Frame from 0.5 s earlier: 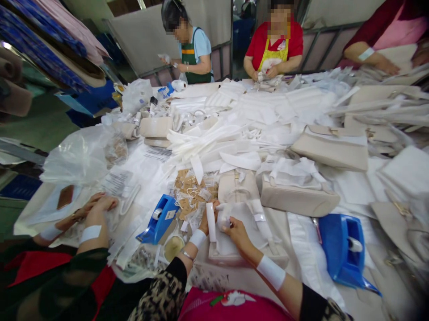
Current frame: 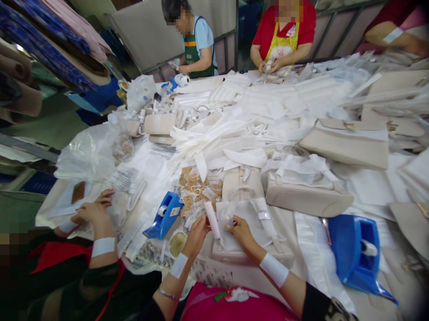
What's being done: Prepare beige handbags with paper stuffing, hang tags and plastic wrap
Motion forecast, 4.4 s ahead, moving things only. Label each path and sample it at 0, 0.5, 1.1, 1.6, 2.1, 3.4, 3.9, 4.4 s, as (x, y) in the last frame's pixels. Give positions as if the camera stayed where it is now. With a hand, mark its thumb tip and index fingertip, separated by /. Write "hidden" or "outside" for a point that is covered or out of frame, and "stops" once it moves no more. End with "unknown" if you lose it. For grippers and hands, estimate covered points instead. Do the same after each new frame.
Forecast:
beige backpack-style handbag: (248, 239) (250, 240) (243, 248) (244, 247) (242, 245) (227, 255) (237, 254) (246, 254)
white strap-wrapping paper: (212, 220) (225, 221) (230, 223) (231, 224) (226, 223) hidden hidden (222, 223)
flat beige strip: hidden hidden hidden hidden hidden (177, 237) (175, 222) (232, 203)
right hand: (227, 228)/(226, 225) (228, 227)/(225, 224) (231, 228)/(227, 222) (245, 216)/(244, 216) (228, 214)/(230, 211) (179, 230)/(181, 236) (174, 217)/(175, 222) (234, 216)/(239, 218)

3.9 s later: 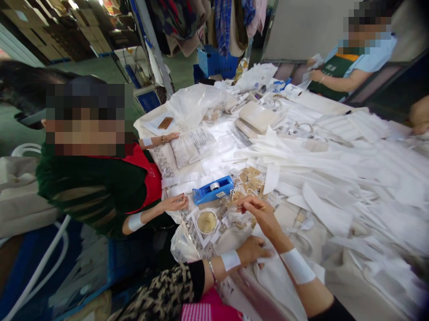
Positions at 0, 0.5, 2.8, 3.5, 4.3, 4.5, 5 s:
beige backpack-style handbag: (270, 287) (282, 298) hidden hidden (286, 300) (279, 299) (273, 281)
flat beige strip: (231, 205) (293, 238) hidden (227, 208) stops
right hand: (244, 204)/(240, 208) (301, 257)/(301, 263) unknown

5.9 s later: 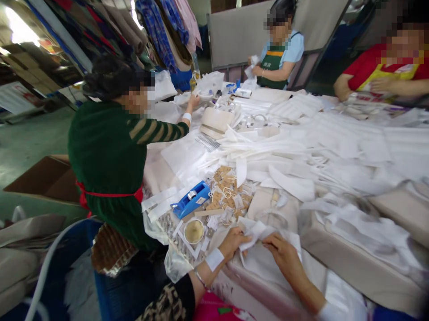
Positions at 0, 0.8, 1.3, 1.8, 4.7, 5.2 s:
beige backpack-style handbag: (265, 272) (266, 274) (264, 271) (263, 271) (261, 283) (259, 272)
white strap-wrapping paper: (253, 235) (245, 235) (244, 234) (243, 232) (256, 238) (258, 235)
left hand: (256, 237)/(255, 238) (253, 233)/(253, 236) (255, 234)/(252, 238) (251, 238)/(251, 238) (256, 245)/(249, 227) (255, 244)/(253, 240)
right hand: (266, 244)/(262, 246) (252, 228)/(248, 230) (248, 229)/(245, 228) (247, 235)/(246, 237) (262, 244)/(261, 251) (259, 245)/(260, 251)

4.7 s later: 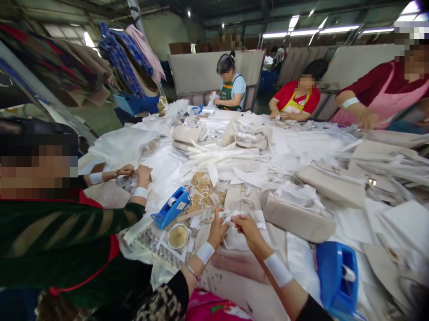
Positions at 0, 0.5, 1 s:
left hand: (231, 224)/(224, 213) (230, 224)/(228, 221) (229, 223)/(229, 220)
right hand: (233, 218)/(234, 224) (234, 225)/(235, 230) (233, 227)/(231, 224)

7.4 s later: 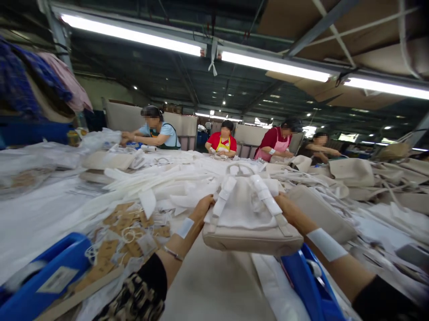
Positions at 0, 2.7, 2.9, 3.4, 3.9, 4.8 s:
beige backpack-style handbag: (249, 218) outside outside outside outside outside
white strap-wrapping paper: (224, 196) (176, 301) (172, 310) (172, 310) outside (176, 307)
left hand: (218, 202)/(221, 199) outside/(154, 301) outside outside outside outside
right hand: (262, 199)/(258, 197) outside/(259, 318) outside outside outside outside/(261, 314)

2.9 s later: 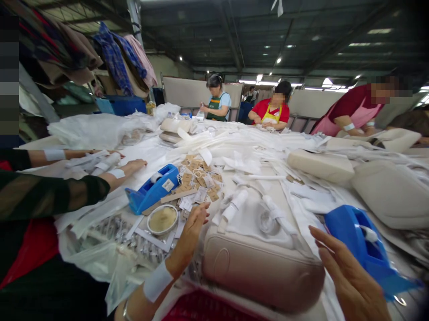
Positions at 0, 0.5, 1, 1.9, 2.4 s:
beige backpack-style handbag: (261, 250) (243, 242) (236, 242) (258, 245) (256, 246)
white strap-wrapping paper: (235, 206) (235, 206) (233, 215) (238, 205) (238, 207)
left hand: (205, 210)/(212, 206) (203, 233)/(206, 226) (212, 240)/(213, 225) (224, 246)/(222, 223) (228, 241)/(224, 226)
right hand: (315, 250)/(308, 232) (251, 260)/(238, 230) (247, 258)/(229, 232) (305, 256)/(302, 227) (310, 255)/(305, 220)

